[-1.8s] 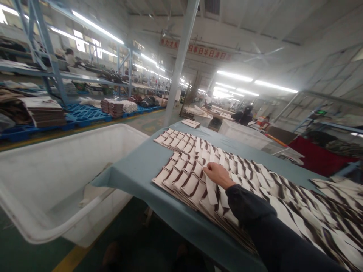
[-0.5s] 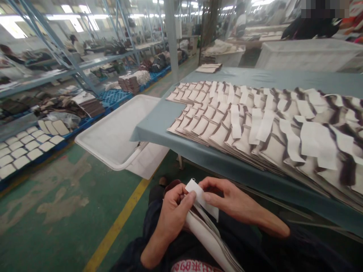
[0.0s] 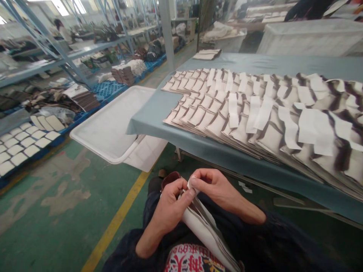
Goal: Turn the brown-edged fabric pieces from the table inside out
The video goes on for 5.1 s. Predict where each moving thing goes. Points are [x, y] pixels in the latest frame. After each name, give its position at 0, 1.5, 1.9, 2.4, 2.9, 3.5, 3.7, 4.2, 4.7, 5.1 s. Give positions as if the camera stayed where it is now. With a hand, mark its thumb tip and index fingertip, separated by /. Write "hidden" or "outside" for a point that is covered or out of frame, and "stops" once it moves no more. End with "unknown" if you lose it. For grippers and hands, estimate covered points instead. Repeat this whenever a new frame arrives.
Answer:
white fabric strip: [202, 207] [195, 189] [203, 212] [190, 197] [190, 194] [191, 194] [192, 193] [192, 195] [191, 195] [188, 195]
cream fabric pouch with brown interior: [203, 227] [190, 223] [192, 222] [190, 214] [188, 213] [186, 213] [186, 213] stops
left hand: [196, 189]/[188, 199] [182, 205]/[177, 206] [183, 201]/[185, 203] [184, 193]/[190, 191] [182, 193]/[188, 190] [181, 193]/[187, 191] [181, 193]/[187, 191] [186, 195]/[186, 193] [182, 195]/[185, 194] [182, 195]/[184, 196]
right hand: [187, 181]/[193, 188] [193, 182]/[194, 190] [191, 190]/[197, 199] [188, 188]/[191, 194] [186, 187]/[189, 191] [183, 187]/[187, 192] stops

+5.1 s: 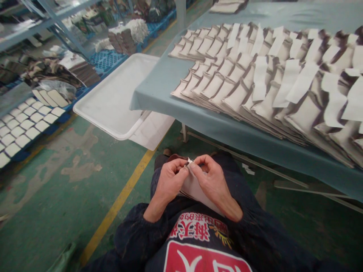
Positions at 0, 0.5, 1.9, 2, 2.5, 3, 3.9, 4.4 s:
white fabric strip: [196, 171] [199, 174] [202, 172] [201, 172] [201, 179] [201, 184] [202, 187] [196, 190]
cream fabric pouch with brown interior: [195, 189] [205, 193] [205, 195] [205, 195] [202, 195] [192, 187] [194, 191] [194, 193]
left hand: [190, 170]/[191, 172] [194, 172]/[200, 173] [199, 160]/[191, 171] [195, 157]/[188, 169] [188, 154]/[181, 169] [189, 143]/[177, 158] [200, 162]/[190, 161] [193, 164]/[195, 165]
right hand: [191, 164]/[194, 168] [198, 164]/[199, 167] [193, 170]/[198, 171] [194, 173]/[199, 173] [197, 181]/[208, 189] [214, 209]/[224, 225] [199, 181]/[204, 188] [200, 172]/[204, 146]

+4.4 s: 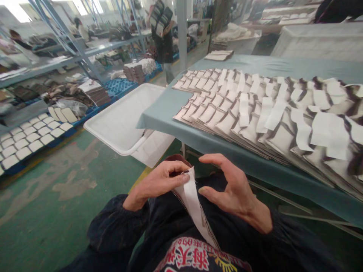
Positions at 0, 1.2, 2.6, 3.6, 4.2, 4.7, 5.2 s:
white fabric strip: [194, 204] [196, 208] [204, 215] [194, 223] [188, 218] [181, 211] [178, 212]
cream fabric pouch with brown interior: [192, 207] [198, 201] [198, 204] [207, 215] [202, 214] [197, 217] [194, 216]
left hand: [191, 178]/[194, 180] [191, 181]/[192, 184] [199, 183]/[189, 199] [199, 191]/[179, 204] [193, 186]/[175, 197] [189, 179]/[175, 194] [191, 184]/[179, 195]
right hand: [197, 185]/[201, 163] [195, 184]/[204, 189] [202, 188]/[207, 199] [203, 181]/[214, 206] [195, 190]/[219, 196] [199, 195]/[203, 198] [198, 188]/[194, 188]

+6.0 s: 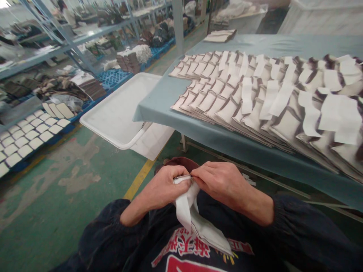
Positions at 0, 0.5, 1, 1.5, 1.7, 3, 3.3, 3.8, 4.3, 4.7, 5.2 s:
white fabric strip: [183, 209] [184, 205] [184, 206] [182, 206] [182, 207] [180, 214] [180, 214] [182, 215] [179, 217] [177, 218] [178, 222]
left hand: [190, 184]/[189, 187] [190, 179]/[189, 184] [190, 183]/[188, 186] [192, 182]/[182, 188] [194, 184]/[179, 189] [191, 188]/[181, 201] [191, 190]/[185, 201] [194, 190]/[191, 198] [191, 191]/[193, 198] [188, 191]/[189, 199] [189, 196]/[183, 203]
right hand: [194, 175]/[196, 182] [199, 172]/[197, 178] [196, 177]/[194, 176] [198, 174]/[193, 178] [198, 176]/[195, 182] [202, 189]/[198, 192] [202, 190]/[198, 193] [205, 190]/[198, 192] [198, 181]/[201, 189] [194, 189]/[199, 199] [197, 188]/[199, 197]

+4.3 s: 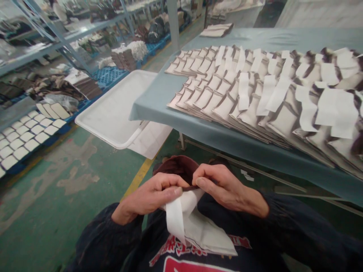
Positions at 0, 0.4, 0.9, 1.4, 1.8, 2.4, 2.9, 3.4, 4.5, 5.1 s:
white fabric strip: [175, 217] [173, 218] [174, 222] [186, 225] [185, 209] [191, 208] [196, 207] [201, 212] [199, 208] [202, 224]
cream fabric pouch with brown interior: [194, 215] [192, 216] [194, 218] [201, 223] [203, 215] [207, 215] [207, 215] [209, 218] [205, 210] [204, 209]
left hand: [187, 190]/[190, 196] [184, 190]/[185, 198] [185, 196]/[180, 202] [197, 197]/[196, 203] [197, 188]/[185, 195] [195, 190]/[189, 196] [192, 180]/[187, 194] [194, 186]/[189, 197] [192, 182]/[183, 195] [203, 204]/[188, 211]
right hand: [194, 180]/[197, 188] [191, 188]/[196, 198] [194, 187]/[196, 196] [198, 192]/[203, 193] [199, 184]/[216, 197] [201, 182]/[212, 193] [202, 182]/[209, 194] [197, 186]/[216, 196] [200, 182]/[203, 191] [203, 196]/[206, 206]

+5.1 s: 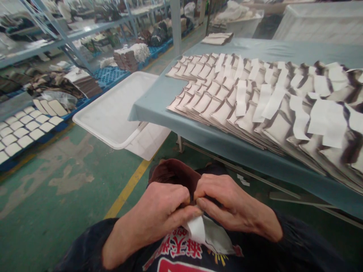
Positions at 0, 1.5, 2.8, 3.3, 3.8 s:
white fabric strip: [196, 228] [168, 202] hidden hidden [188, 202]
cream fabric pouch with brown interior: [199, 213] [192, 205] [189, 187] [191, 177] [206, 183]
right hand: [198, 200]/[201, 210] [207, 182]/[209, 191] [191, 167]/[193, 172] [197, 172]/[203, 178] [210, 152]/[216, 160]

